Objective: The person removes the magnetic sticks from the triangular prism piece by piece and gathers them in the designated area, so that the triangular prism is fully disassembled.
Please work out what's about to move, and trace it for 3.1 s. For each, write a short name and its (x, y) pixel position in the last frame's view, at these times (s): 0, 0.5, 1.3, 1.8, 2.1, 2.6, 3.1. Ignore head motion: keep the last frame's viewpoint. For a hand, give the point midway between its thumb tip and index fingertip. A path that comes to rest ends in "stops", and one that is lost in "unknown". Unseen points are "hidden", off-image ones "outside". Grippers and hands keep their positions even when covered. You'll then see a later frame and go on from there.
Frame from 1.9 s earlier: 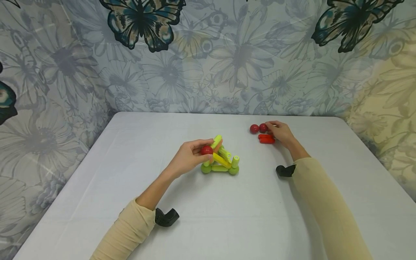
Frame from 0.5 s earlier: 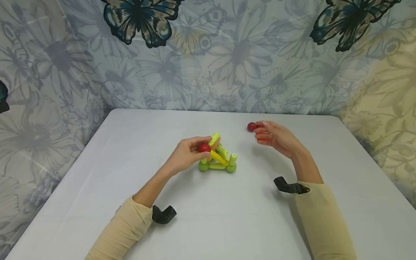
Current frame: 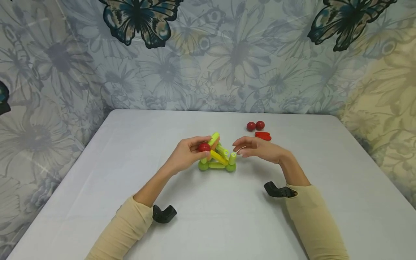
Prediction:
short lime green magnetic stick: (233, 158) (232, 159) (232, 155) (235, 147) (244, 146) (256, 147) (265, 145)
right hand: (243, 150) (237, 159) (236, 156) (241, 146) (249, 144) (264, 146) (274, 143)

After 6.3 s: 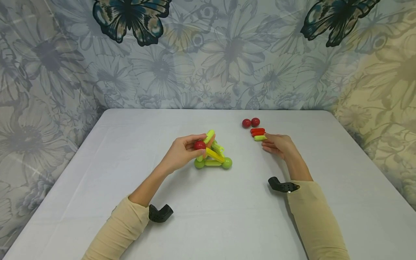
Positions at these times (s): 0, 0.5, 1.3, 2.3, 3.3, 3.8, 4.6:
long lime green magnetic stick: (218, 147) (218, 147) (218, 147) (219, 148) (228, 139) stops
right hand: (274, 135) (276, 128) (238, 136) (224, 147) (235, 135) stops

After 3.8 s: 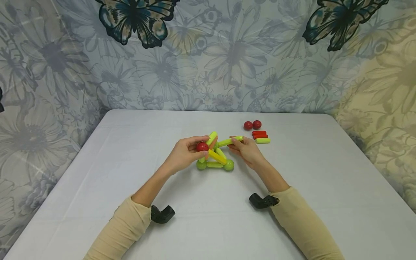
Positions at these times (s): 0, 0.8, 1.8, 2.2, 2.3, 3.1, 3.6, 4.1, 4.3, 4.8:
long lime green magnetic stick: (231, 141) (231, 142) (238, 145) (237, 146) (239, 145) (256, 142) (262, 146) stops
right hand: (237, 139) (237, 138) (245, 141) (243, 142) (245, 142) (267, 136) (278, 140) stops

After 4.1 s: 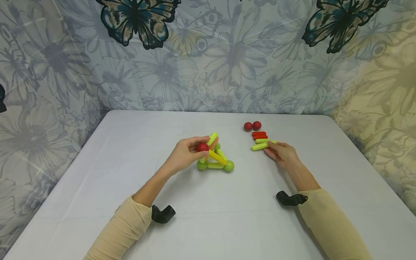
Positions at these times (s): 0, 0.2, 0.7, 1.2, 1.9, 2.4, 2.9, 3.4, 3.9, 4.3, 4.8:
short lime green magnetic stick: (213, 139) (213, 139) (213, 139) (213, 139) (213, 139) (213, 139) (213, 139) (212, 138) (214, 138) (218, 136) (233, 139)
right hand: (280, 142) (281, 143) (279, 143) (279, 143) (282, 136) (246, 138) (223, 140) (219, 138) (220, 136) (226, 134) (242, 136)

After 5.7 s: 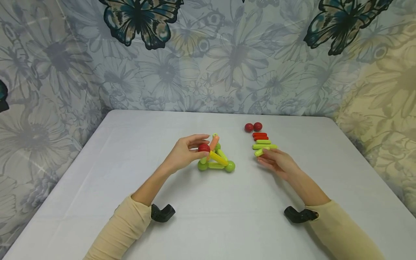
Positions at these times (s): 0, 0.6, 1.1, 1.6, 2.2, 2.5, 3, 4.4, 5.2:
long peach magnetic stick: (214, 144) (214, 144) (214, 144) (214, 144) (214, 144) (214, 144) (213, 145) (224, 143) (254, 152)
right hand: (271, 149) (275, 150) (275, 150) (276, 149) (266, 141) (247, 145) (224, 142) (231, 137) (267, 146)

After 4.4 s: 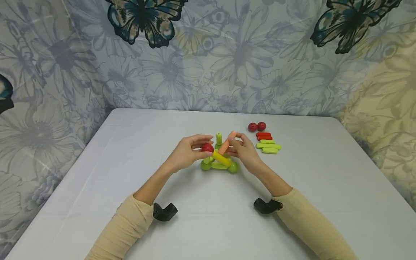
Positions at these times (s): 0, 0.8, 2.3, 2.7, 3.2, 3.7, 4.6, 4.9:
long peach magnetic stick: (228, 143) (259, 153) (271, 155) (271, 155) (275, 155) stops
right hand: (235, 137) (271, 147) (283, 153) (284, 153) (296, 146) (275, 142) (234, 137) (225, 140)

